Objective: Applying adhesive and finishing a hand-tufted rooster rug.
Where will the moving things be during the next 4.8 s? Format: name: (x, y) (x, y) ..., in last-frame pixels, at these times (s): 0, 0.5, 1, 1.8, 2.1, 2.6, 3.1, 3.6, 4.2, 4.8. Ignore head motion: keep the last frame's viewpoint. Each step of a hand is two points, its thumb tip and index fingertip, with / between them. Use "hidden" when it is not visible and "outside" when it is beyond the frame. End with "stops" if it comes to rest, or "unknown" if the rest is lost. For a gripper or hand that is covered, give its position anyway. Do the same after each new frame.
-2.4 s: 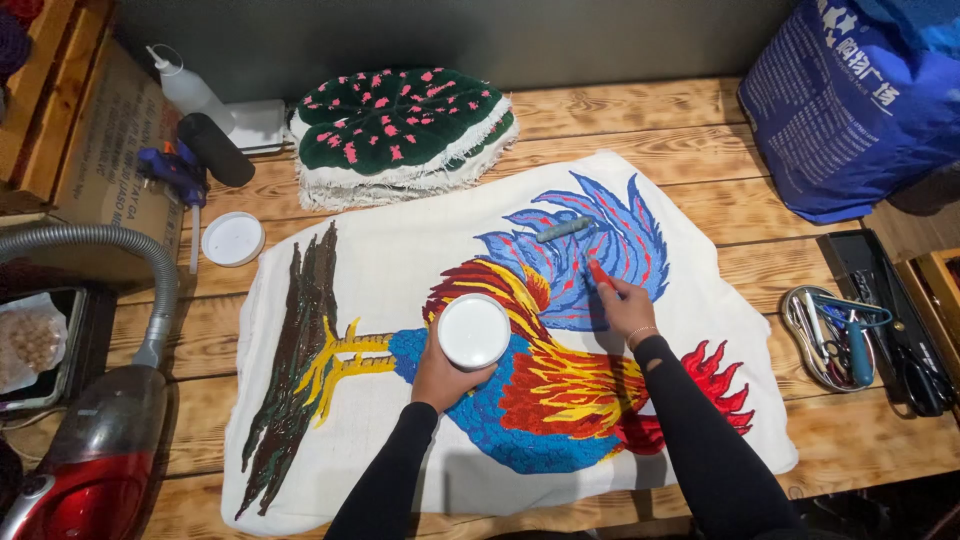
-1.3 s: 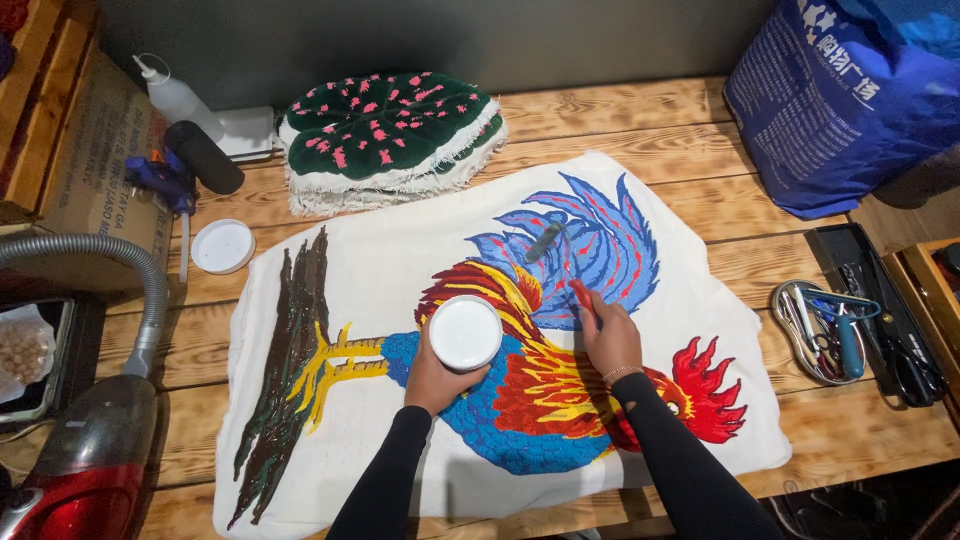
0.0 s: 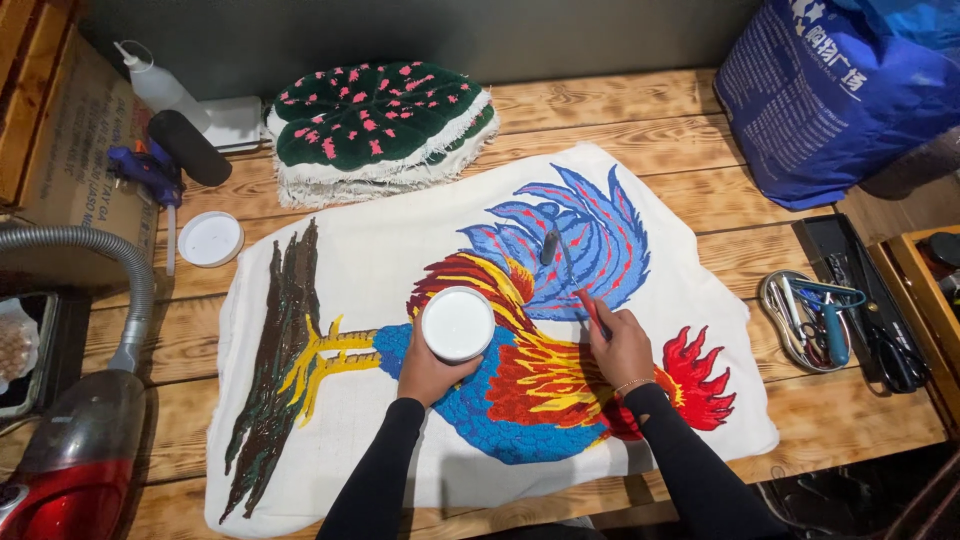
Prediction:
white jar lid: (210, 239) (210, 239) (210, 239) (210, 239) (210, 239) (210, 239) (230, 230) (296, 189) (455, 238) (477, 299)
small roller with red handle: (582, 294) (594, 297) (606, 311) (598, 305) (598, 293) (554, 273) (556, 285) (559, 304) stops
left hand: (483, 360)/(436, 305) (483, 360)/(434, 303) (485, 362)/(437, 307) (489, 361)/(433, 304) (470, 372)/(413, 304) (234, 274)/(172, 254) (243, 242)/(169, 208) (285, 212)/(226, 156) (435, 303)/(401, 198) (454, 388)/(415, 297)
right hand: (595, 324)/(600, 302) (604, 326)/(610, 304) (620, 335)/(614, 328) (607, 329)/(612, 312) (605, 318)/(604, 308) (547, 266)/(554, 259) (480, 218)/(485, 216) (461, 195)/(460, 193) (476, 205)/(412, 211) (452, 349)/(451, 262)

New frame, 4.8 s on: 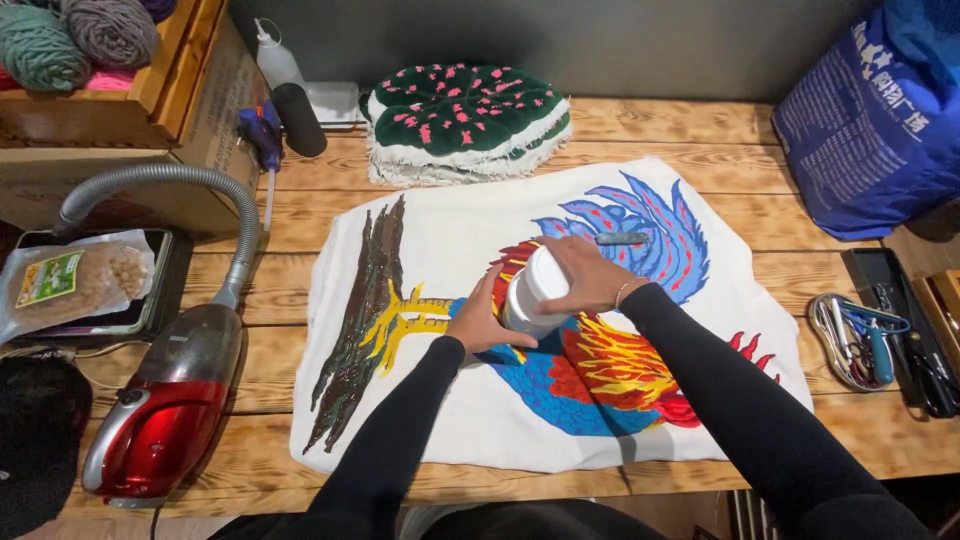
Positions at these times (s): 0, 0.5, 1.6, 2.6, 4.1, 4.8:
white jar lid: (550, 276) (537, 302) (541, 301) (542, 301) (534, 291) (538, 292)
left hand: (534, 345)/(501, 263) (552, 335)/(522, 272) (554, 330)/(527, 273) (563, 323)/(519, 273) stops
right hand: (540, 307)/(542, 233) (539, 342)/(519, 269) (536, 333)/(510, 285) (546, 334)/(514, 302) (516, 316)/(526, 258) (524, 321)/(520, 272)

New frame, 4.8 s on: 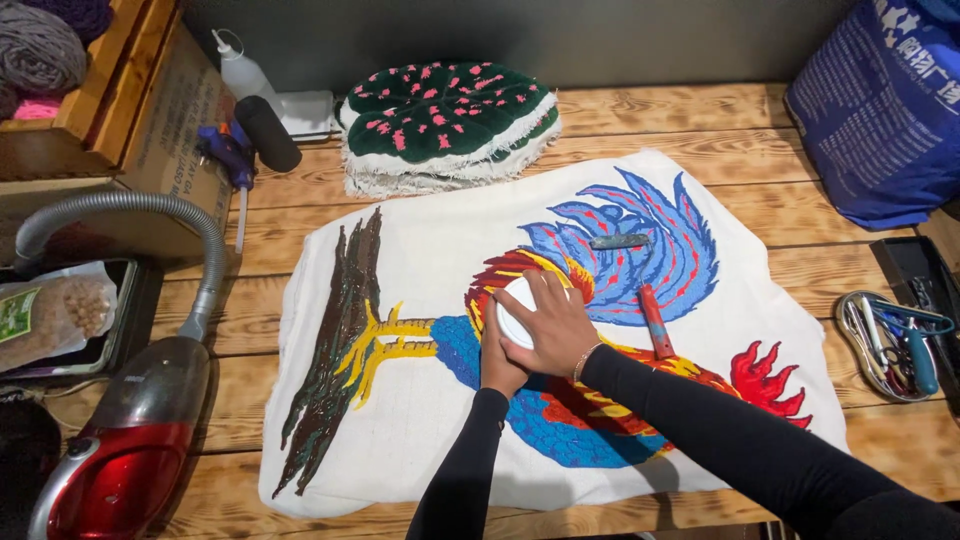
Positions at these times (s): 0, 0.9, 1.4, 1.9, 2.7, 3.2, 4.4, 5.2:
right hand: (504, 349)/(497, 295) (510, 346)/(498, 297) (538, 354)/(493, 313) (519, 348)/(503, 293) (533, 353)/(495, 317) (494, 325)/(512, 269) (539, 365)/(495, 317) (532, 357)/(495, 305)

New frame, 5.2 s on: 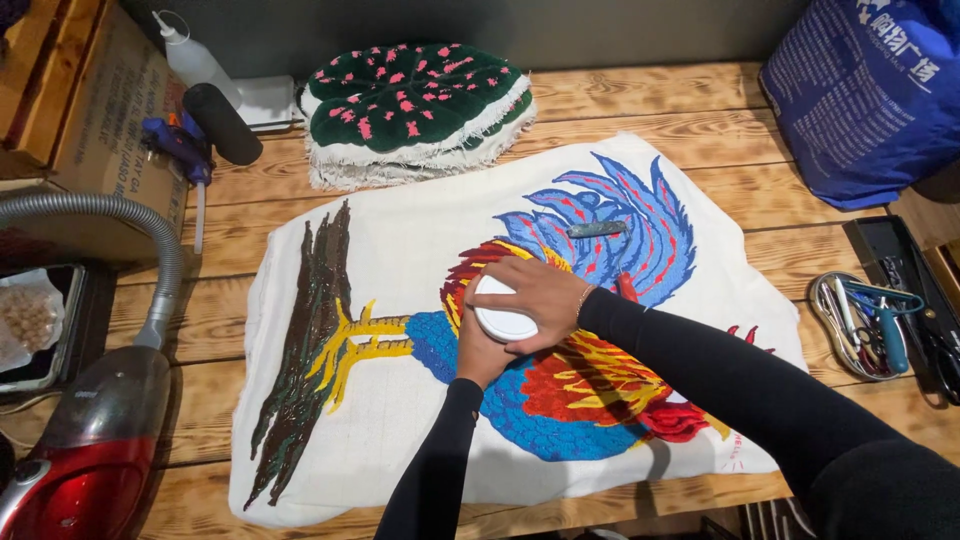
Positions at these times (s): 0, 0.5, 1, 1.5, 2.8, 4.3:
white adhesive jar: (502, 316) (498, 311) (501, 314) (503, 313) (272, 137) (241, 76)
white jar lid: (507, 306) (504, 298) (507, 303) (510, 302) (267, 100) (234, 55)
left hand: (536, 337)/(483, 274) (526, 334)/(483, 280) (526, 333)/(482, 282) (528, 337)/(484, 282) (229, 157)/(175, 126) (288, 137)/(325, 142)
right hand: (513, 348)/(473, 297) (475, 330)/(495, 267) (494, 343)/(481, 282) (489, 338)/(489, 276) (211, 129)/(217, 59) (380, 163)/(393, 139)

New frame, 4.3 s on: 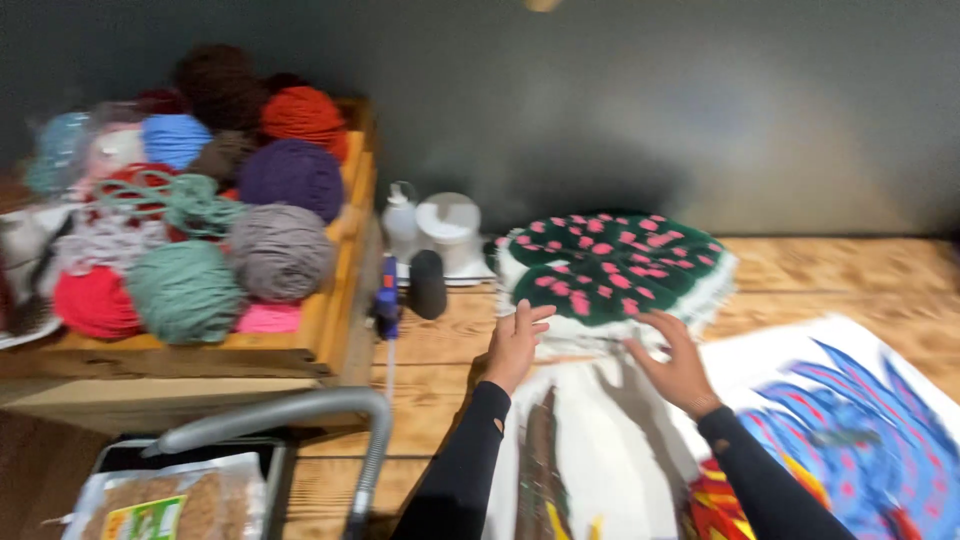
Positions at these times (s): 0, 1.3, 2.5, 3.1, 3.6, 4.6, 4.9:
small roller with red handle: (882, 495) (528, 232) (456, 206) (456, 202) (456, 200) (475, 196) (478, 195)
left hand: (526, 305)/(549, 307) (449, 308)/(456, 305) (447, 295)/(455, 294) (448, 297)/(456, 297) stops
right hand: (628, 345)/(638, 319) (543, 252)/(548, 233) (470, 212)/(463, 193) (470, 209)/(454, 190) (460, 208)/(449, 189) (482, 199)/(475, 191) (482, 204)/(472, 185)

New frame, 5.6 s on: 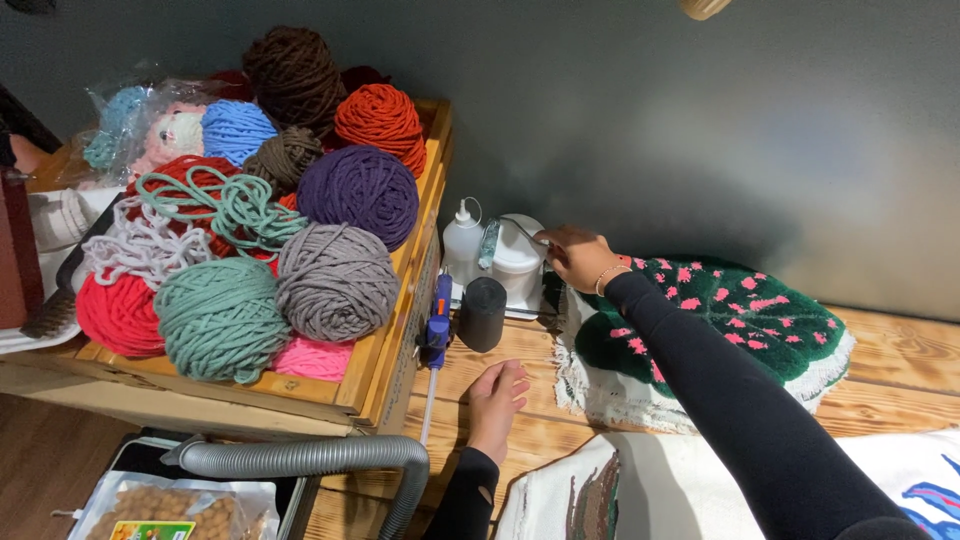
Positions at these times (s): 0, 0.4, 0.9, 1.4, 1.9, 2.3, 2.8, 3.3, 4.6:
tufted rooster rug: (705, 503) (705, 503) (705, 503) (705, 503) (705, 503) (705, 503) (705, 503) outside outside
left hand: (512, 366)/(519, 361) (512, 368)/(519, 364) (570, 477)/(549, 458) (559, 476)/(537, 437) (677, 478)/(639, 430) (741, 508)/(710, 449) (722, 495)/(693, 446) (667, 450)/(649, 430) outside/(745, 537)
right hand: (553, 258)/(536, 236) (564, 270)/(568, 242) (880, 515)/(898, 491) outside outside outside outside (822, 452)/(815, 410) outside

